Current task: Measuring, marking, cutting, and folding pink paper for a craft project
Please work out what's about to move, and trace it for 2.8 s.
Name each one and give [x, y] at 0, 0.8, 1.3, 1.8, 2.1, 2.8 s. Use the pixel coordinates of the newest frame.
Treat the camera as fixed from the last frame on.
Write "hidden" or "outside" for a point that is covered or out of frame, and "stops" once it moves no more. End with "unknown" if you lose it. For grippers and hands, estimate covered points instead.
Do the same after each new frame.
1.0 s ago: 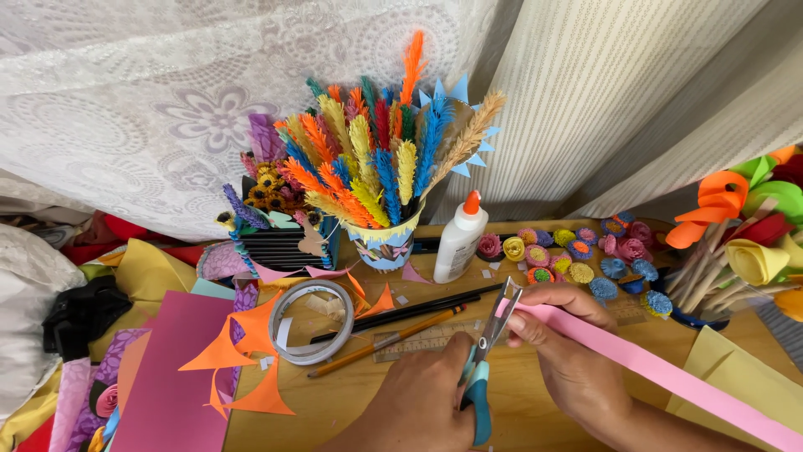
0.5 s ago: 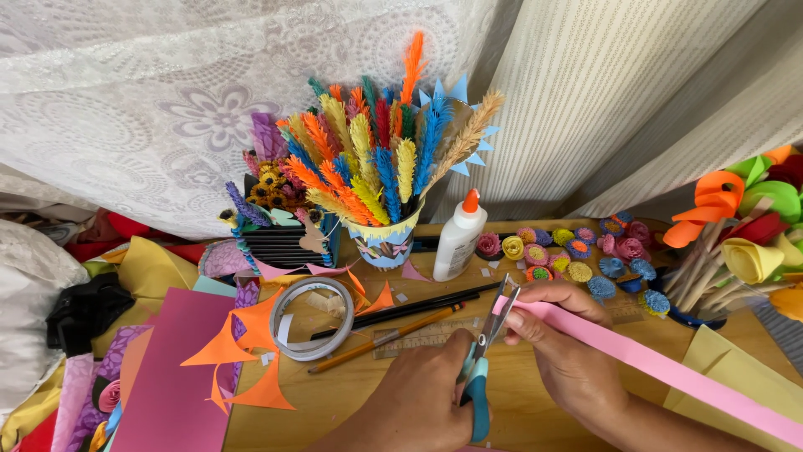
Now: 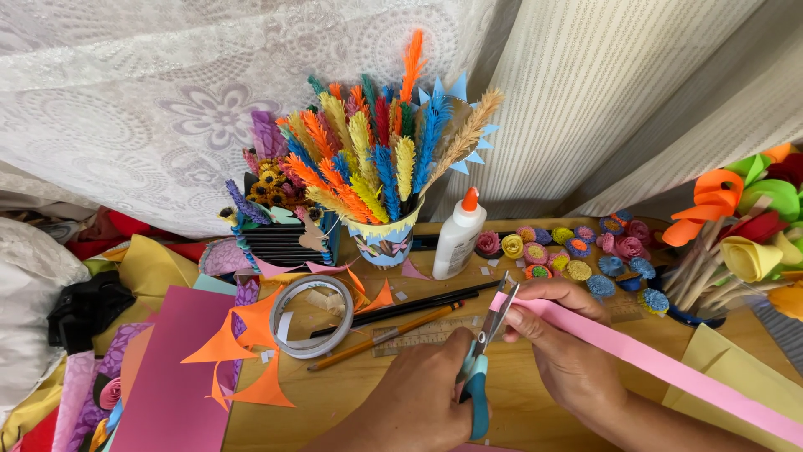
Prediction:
long pink paper strip: [649, 360] [647, 360] [650, 359] [645, 355] [649, 358] [628, 345]

